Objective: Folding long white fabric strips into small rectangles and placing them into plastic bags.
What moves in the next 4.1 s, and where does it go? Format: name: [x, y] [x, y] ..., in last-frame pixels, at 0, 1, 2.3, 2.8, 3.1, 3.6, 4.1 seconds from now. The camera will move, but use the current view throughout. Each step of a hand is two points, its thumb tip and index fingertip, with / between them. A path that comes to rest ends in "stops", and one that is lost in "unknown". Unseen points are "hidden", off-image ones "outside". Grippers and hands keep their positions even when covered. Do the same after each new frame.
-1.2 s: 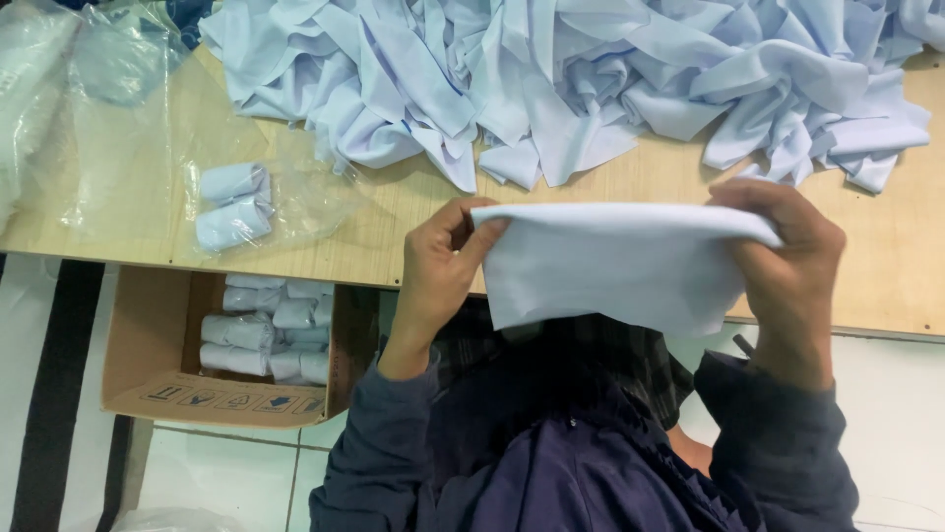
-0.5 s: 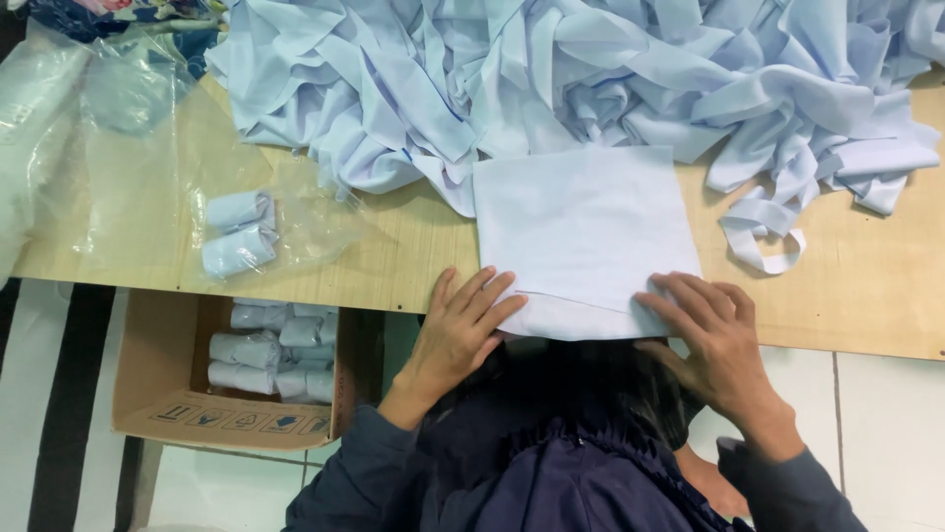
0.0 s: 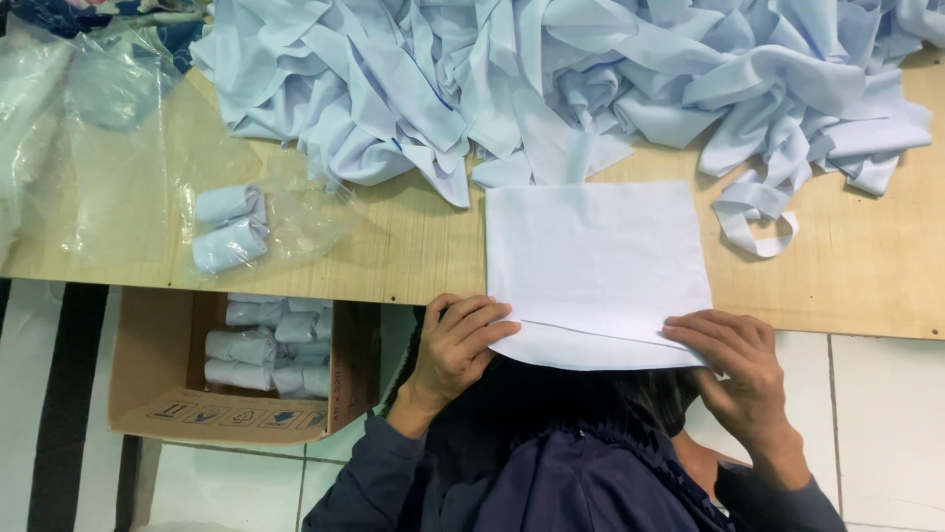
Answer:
white fabric piece with blue stripe: [595, 275] [589, 255] [595, 283] [594, 284] [593, 283] [589, 283] [581, 281]
left hand: [499, 336]/[516, 323] [494, 286]/[479, 255] [477, 290]/[486, 280] [475, 299]/[485, 293] [466, 292]/[489, 285] [636, 297]/[642, 268] [634, 294]/[641, 263]
right hand: [695, 362]/[665, 334] [680, 268]/[682, 241] [692, 294]/[688, 284] [697, 303]/[686, 296] [705, 314]/[683, 302] [714, 283]/[702, 267] [669, 277]/[684, 270]

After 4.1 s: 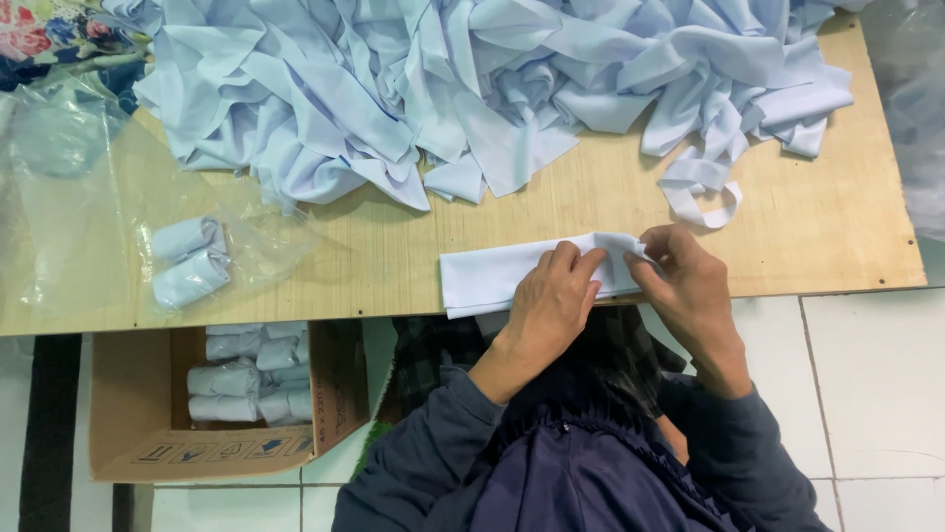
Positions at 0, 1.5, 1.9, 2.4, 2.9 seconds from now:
left hand: [595, 281]/[599, 250] [563, 249]/[573, 237] [573, 238]/[560, 233] [540, 248]/[553, 230] [534, 246]/[541, 214]
right hand: [627, 261]/[641, 253] [580, 277]/[598, 244] [593, 275]/[586, 259] [600, 290]/[592, 264] [574, 261]/[592, 244]

